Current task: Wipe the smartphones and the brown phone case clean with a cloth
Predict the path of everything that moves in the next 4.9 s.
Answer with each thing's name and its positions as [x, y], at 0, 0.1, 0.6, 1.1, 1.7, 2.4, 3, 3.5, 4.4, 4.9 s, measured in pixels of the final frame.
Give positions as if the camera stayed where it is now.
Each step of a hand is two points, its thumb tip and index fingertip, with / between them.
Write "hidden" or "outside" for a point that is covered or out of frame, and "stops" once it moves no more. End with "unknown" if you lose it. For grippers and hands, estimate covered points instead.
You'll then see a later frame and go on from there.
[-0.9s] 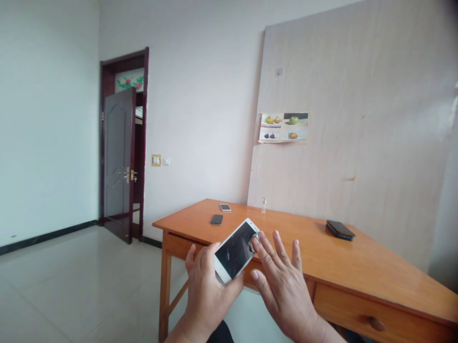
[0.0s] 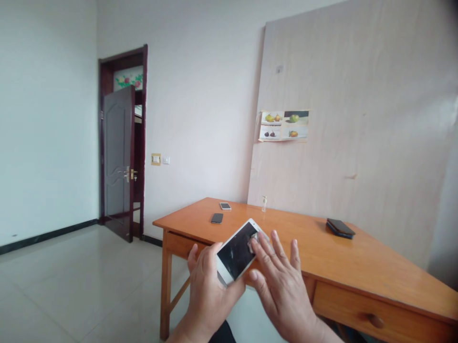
white smartphone: [238, 252] [242, 249] [241, 253] [242, 257] [247, 256] [241, 254] [242, 254] [249, 256] [253, 261] [247, 262]
small grey cloth: [253, 243] [234, 261] [243, 252] [255, 234] [236, 249] [249, 244] [241, 261] [236, 267] [238, 257] [248, 248]
left hand: [240, 271]/[225, 247] [238, 270]/[225, 248] [241, 272]/[227, 249] [243, 274]/[231, 251] [240, 276]/[233, 253] [241, 273]/[227, 248] [239, 272]/[228, 250] [243, 277]/[234, 253] [243, 282]/[239, 259] [246, 279]/[235, 255]
right hand: [251, 277]/[251, 244] [239, 302]/[236, 262] [245, 286]/[243, 251] [252, 266]/[253, 236] [235, 290]/[235, 250] [248, 279]/[247, 246] [247, 303]/[243, 263] [242, 307]/[239, 266] [244, 289]/[243, 252] [247, 285]/[247, 250]

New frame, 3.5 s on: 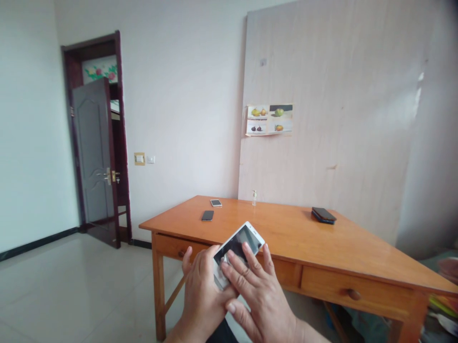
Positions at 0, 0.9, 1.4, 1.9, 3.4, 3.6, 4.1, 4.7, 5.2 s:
white smartphone: [237, 252] [241, 256] [235, 257] [228, 250] [241, 257] [241, 257] [240, 258] [238, 266] [228, 259]
small grey cloth: [224, 264] [226, 254] [235, 244] [244, 242] [251, 246] [248, 247] [254, 243] [261, 239] [262, 239]
left hand: [232, 272]/[222, 250] [233, 277]/[227, 255] [235, 274]/[223, 252] [234, 269]/[219, 247] [237, 272]/[239, 269] [237, 273]/[239, 269] [235, 277]/[236, 267] [223, 287]/[239, 275] [214, 268]/[239, 270]
right hand: [231, 302]/[227, 263] [232, 284]/[230, 248] [236, 280]/[234, 245] [257, 258]/[242, 244] [251, 249]/[249, 250] [250, 250]/[251, 253] [253, 249]/[257, 252] [263, 230]/[265, 240] [267, 232]/[266, 242]

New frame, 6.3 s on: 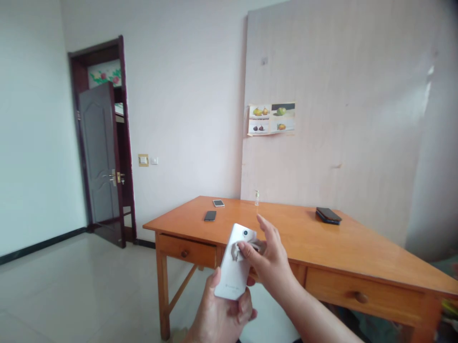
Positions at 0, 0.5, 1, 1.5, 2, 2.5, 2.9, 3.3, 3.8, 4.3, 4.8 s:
small grey cloth: [242, 249] [249, 248] [238, 259] [237, 265] [234, 269] [231, 270] [232, 270] [238, 265] [240, 275] [240, 277] [241, 262]
left hand: [220, 268]/[249, 285] [221, 269]/[251, 282] [226, 267]/[243, 270] [223, 264]/[243, 270] [224, 266]/[243, 278] [224, 268]/[242, 281] [222, 268]/[242, 285] [219, 268]/[243, 284] [214, 266]/[239, 287] [214, 266]/[240, 290] [217, 266]/[245, 292]
right hand: [245, 245]/[258, 220] [249, 244]/[260, 233] [242, 270]/[234, 258] [244, 272]/[238, 272] [240, 270]/[235, 265] [237, 268]/[232, 264] [239, 268]/[233, 264] [245, 266]/[241, 261] [247, 274]/[242, 270] [246, 275]/[242, 272] [249, 265]/[246, 263]

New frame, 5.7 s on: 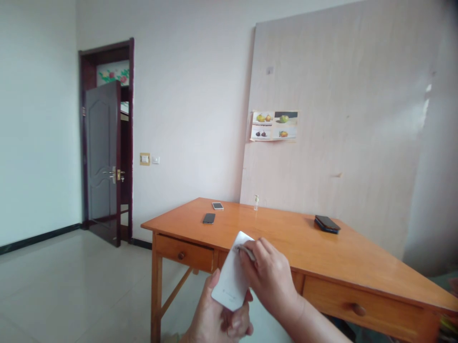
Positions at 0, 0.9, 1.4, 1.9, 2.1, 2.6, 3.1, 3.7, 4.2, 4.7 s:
white smartphone: [235, 272] [234, 265] [232, 265] [229, 265] [226, 263] [226, 264] [223, 266] [224, 271] [225, 272] [229, 271]
small grey cloth: [243, 251] [228, 275] [238, 260] [242, 258] [233, 290] [241, 265] [241, 263] [252, 243] [249, 253] [244, 265]
left hand: [220, 270]/[248, 301] [218, 268]/[239, 284] [218, 268]/[241, 287] [215, 266]/[242, 283] [213, 266]/[236, 277] [211, 267]/[240, 288] [212, 272]/[237, 296] [216, 274]/[237, 307] [214, 272]/[235, 308] [215, 271]/[242, 303]
right hand: [246, 256]/[244, 256] [230, 276]/[227, 274] [238, 270]/[236, 268] [241, 269]/[239, 268] [236, 287]/[235, 290] [243, 267]/[243, 265] [240, 267]/[237, 264] [248, 254]/[244, 246] [245, 262]/[240, 255] [246, 268]/[239, 259]

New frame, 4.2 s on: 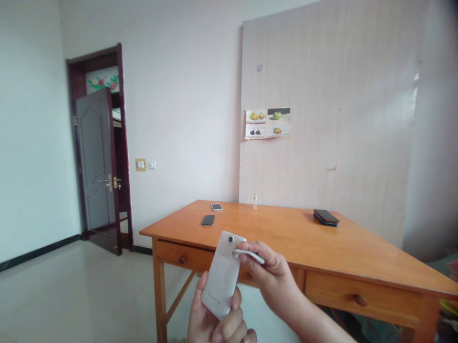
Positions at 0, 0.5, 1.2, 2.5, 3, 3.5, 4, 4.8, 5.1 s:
white smartphone: [224, 274] [228, 273] [240, 280] [239, 280] [238, 279] [237, 275] stops
small grey cloth: [246, 253] [242, 266] [261, 240] [251, 251] [249, 250] [240, 265] [250, 267] [256, 253] [235, 273]
left hand: [213, 275]/[235, 310] [214, 274]/[242, 304] [223, 276]/[257, 313] [221, 280]/[256, 312] [222, 280]/[253, 304] [220, 279]/[247, 299] [221, 278]/[250, 299] [221, 277]/[251, 303] [221, 277]/[247, 294]
right hand: [243, 263]/[237, 256] [244, 268]/[237, 259] [258, 248]/[256, 245] [253, 257]/[249, 252] [250, 256]/[245, 250] [243, 269]/[239, 268] [252, 267]/[251, 266] [261, 259]/[255, 254] [247, 280]/[238, 272]

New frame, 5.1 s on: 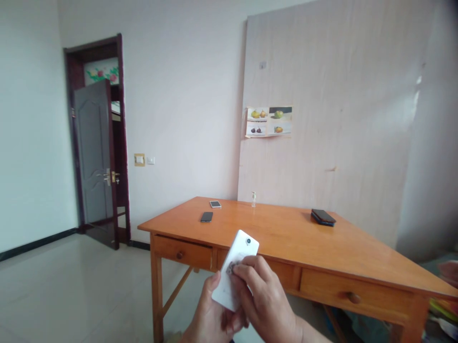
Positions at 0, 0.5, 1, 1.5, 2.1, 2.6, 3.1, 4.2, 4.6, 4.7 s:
small grey cloth: [233, 269] [227, 272] [223, 282] [219, 285] [240, 257] [240, 255] [251, 247] [259, 245] [260, 245] [262, 248]
left hand: [219, 272]/[244, 289] [220, 271]/[242, 292] [220, 269]/[240, 291] [216, 267]/[235, 280] [214, 266]/[240, 283] [215, 267]/[241, 282] [217, 269]/[247, 294] [218, 273]/[250, 301] [222, 277]/[253, 306] [219, 274]/[250, 302]
right hand: [244, 276]/[236, 268] [238, 276]/[230, 275] [233, 281]/[224, 279] [230, 287]/[224, 288] [244, 266]/[240, 266] [244, 267]/[239, 265] [252, 256]/[248, 253] [259, 248]/[259, 251] stops

